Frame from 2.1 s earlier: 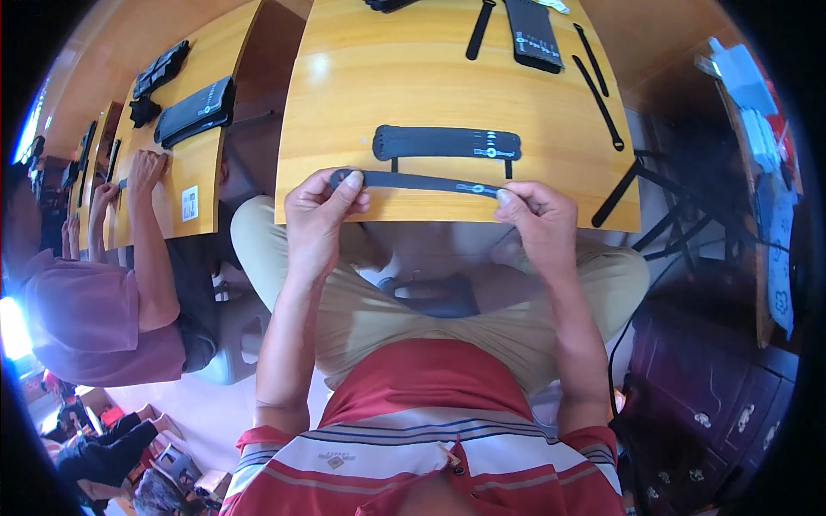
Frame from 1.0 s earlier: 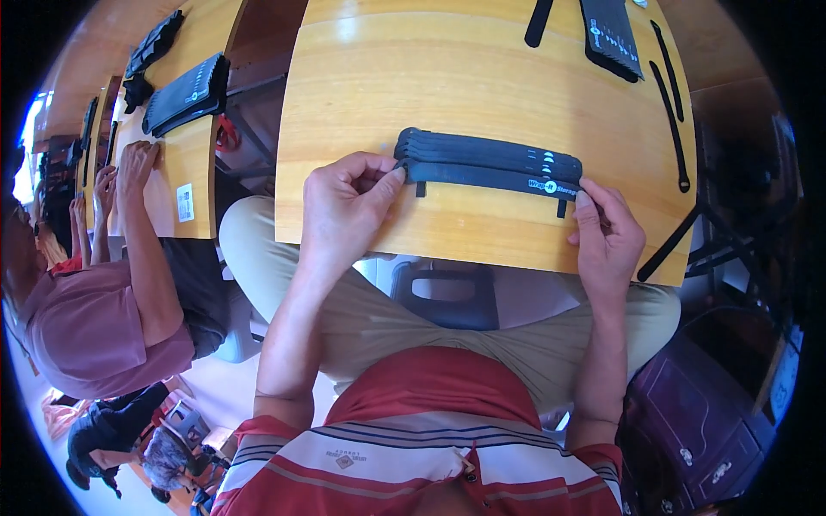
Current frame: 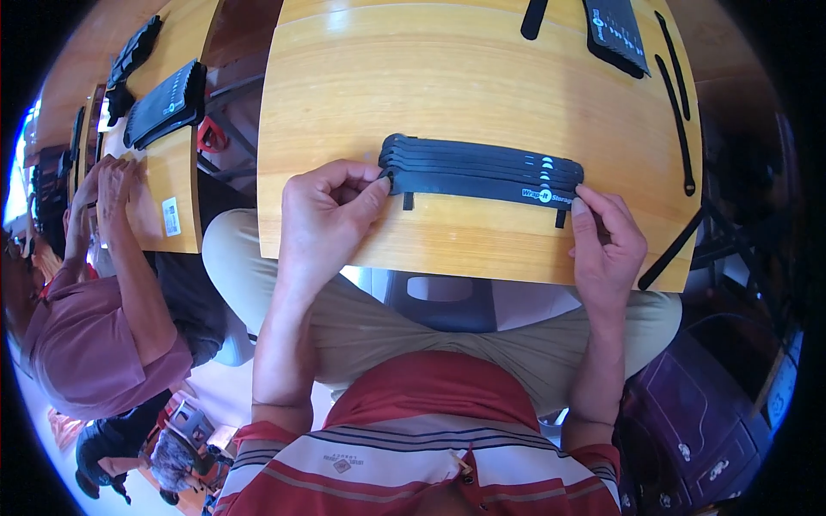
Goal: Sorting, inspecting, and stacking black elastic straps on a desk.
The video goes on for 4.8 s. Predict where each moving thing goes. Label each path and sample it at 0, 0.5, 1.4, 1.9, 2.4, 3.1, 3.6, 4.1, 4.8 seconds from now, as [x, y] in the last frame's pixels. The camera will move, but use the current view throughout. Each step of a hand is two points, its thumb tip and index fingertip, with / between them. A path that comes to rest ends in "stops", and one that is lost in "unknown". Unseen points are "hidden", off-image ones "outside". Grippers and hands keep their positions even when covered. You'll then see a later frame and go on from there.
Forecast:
left hand: [384, 181]/[383, 182] [383, 183]/[384, 181] [378, 182]/[376, 180] [378, 181]/[376, 179] [379, 180]/[375, 178] [376, 180]/[373, 176] [375, 177]/[370, 171] [376, 174]/[364, 172] [376, 177]/[365, 157]
right hand: [578, 205]/[578, 191] [577, 206]/[577, 191] [575, 200]/[575, 190] [575, 199]/[575, 190] [574, 199]/[573, 190] [572, 197]/[574, 186] [567, 197]/[579, 192] [573, 203]/[587, 194] [480, 230]/[506, 184]

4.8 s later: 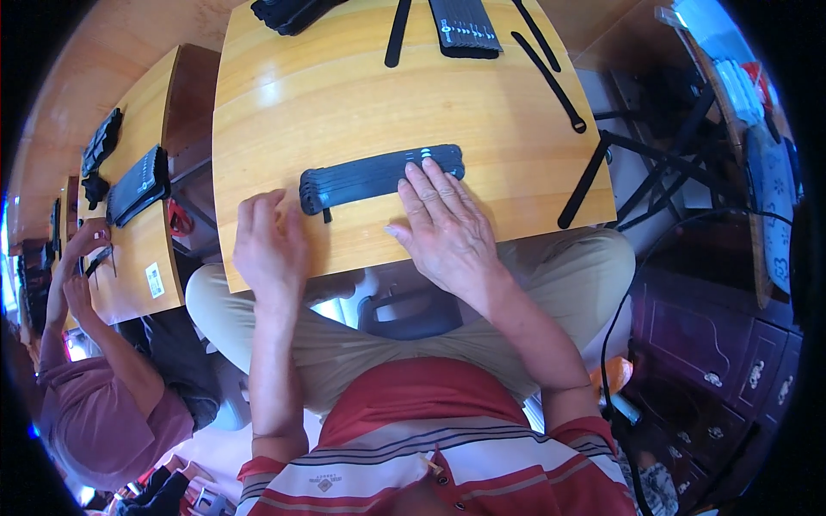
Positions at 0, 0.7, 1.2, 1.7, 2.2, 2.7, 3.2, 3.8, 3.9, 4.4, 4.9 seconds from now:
black strap with white logo: [585, 182] [585, 182] [591, 172] [537, 209] [447, 267] [392, 204] [382, 194] stops
left hand: [305, 209]/[293, 195] [327, 231]/[290, 185] [331, 260]/[305, 230] [499, 347]/[512, 298] [382, 288]/[389, 283] [323, 225]/[325, 218] [317, 215]/[311, 210] stops
right hand: [396, 227]/[407, 185] [452, 229]/[467, 189] [554, 233]/[565, 212] [555, 327]/[560, 323] [535, 236]/[534, 226] [478, 185]/[480, 184] [474, 181]/[475, 177] [473, 182]/[473, 176] [475, 182]/[475, 175] [475, 184]/[475, 178] [467, 183]/[470, 176]

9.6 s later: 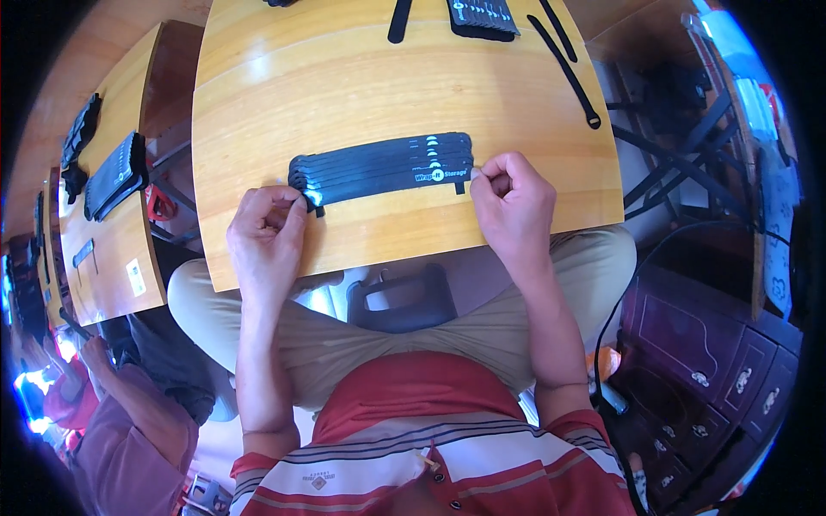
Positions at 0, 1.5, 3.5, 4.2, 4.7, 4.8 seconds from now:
black strap with white logo: [568, 68] [568, 68] [437, 313] [404, 208] [397, 192] [400, 191]
left hand: [299, 202]/[294, 198] [373, 252]/[332, 193] [414, 347]/[406, 345] [310, 233]/[306, 231] [307, 212]/[303, 209] [308, 210]/[304, 208]
right hand: [478, 173]/[490, 180] [416, 236]/[411, 189] [481, 320]/[484, 310] [491, 212]/[488, 205] [486, 187]/[483, 174] [488, 185]/[485, 172]

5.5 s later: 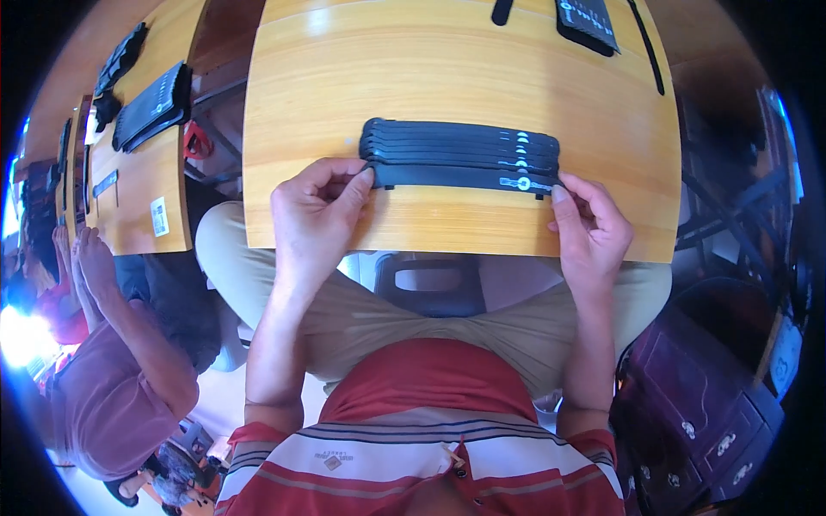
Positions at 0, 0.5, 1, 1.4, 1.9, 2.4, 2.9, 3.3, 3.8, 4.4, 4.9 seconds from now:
right hand: [557, 192]/[558, 177] [554, 190]/[554, 185] [550, 190]/[558, 191] [548, 190]/[559, 195] [549, 190]/[559, 196] stops

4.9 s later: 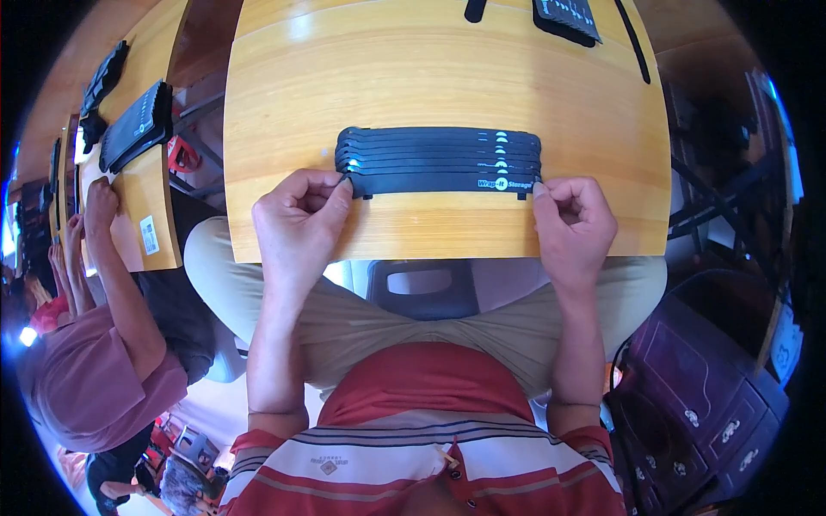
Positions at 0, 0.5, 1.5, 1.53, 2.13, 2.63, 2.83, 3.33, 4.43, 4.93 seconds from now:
black strap with white logo: [635, 39] [635, 39] [635, 39] [635, 39] [635, 39] [635, 39] [635, 39] [635, 39] [416, 298] [442, 240]
left hand: [344, 185]/[340, 183] [343, 184]/[339, 180] [342, 186]/[337, 181] [341, 185]/[337, 181] [341, 180]/[335, 176] [337, 186]/[333, 171] [431, 231]/[409, 168] [362, 226]/[331, 168] [448, 300]/[450, 227] [369, 264]/[374, 246]
right hand: [539, 186]/[550, 199] [539, 186]/[549, 198] [537, 186]/[548, 198] [536, 186]/[547, 198] [535, 186]/[544, 192] [533, 201]/[529, 179] [503, 203]/[512, 170] [567, 180]/[582, 158] [516, 339]/[511, 329] [530, 250]/[533, 235]

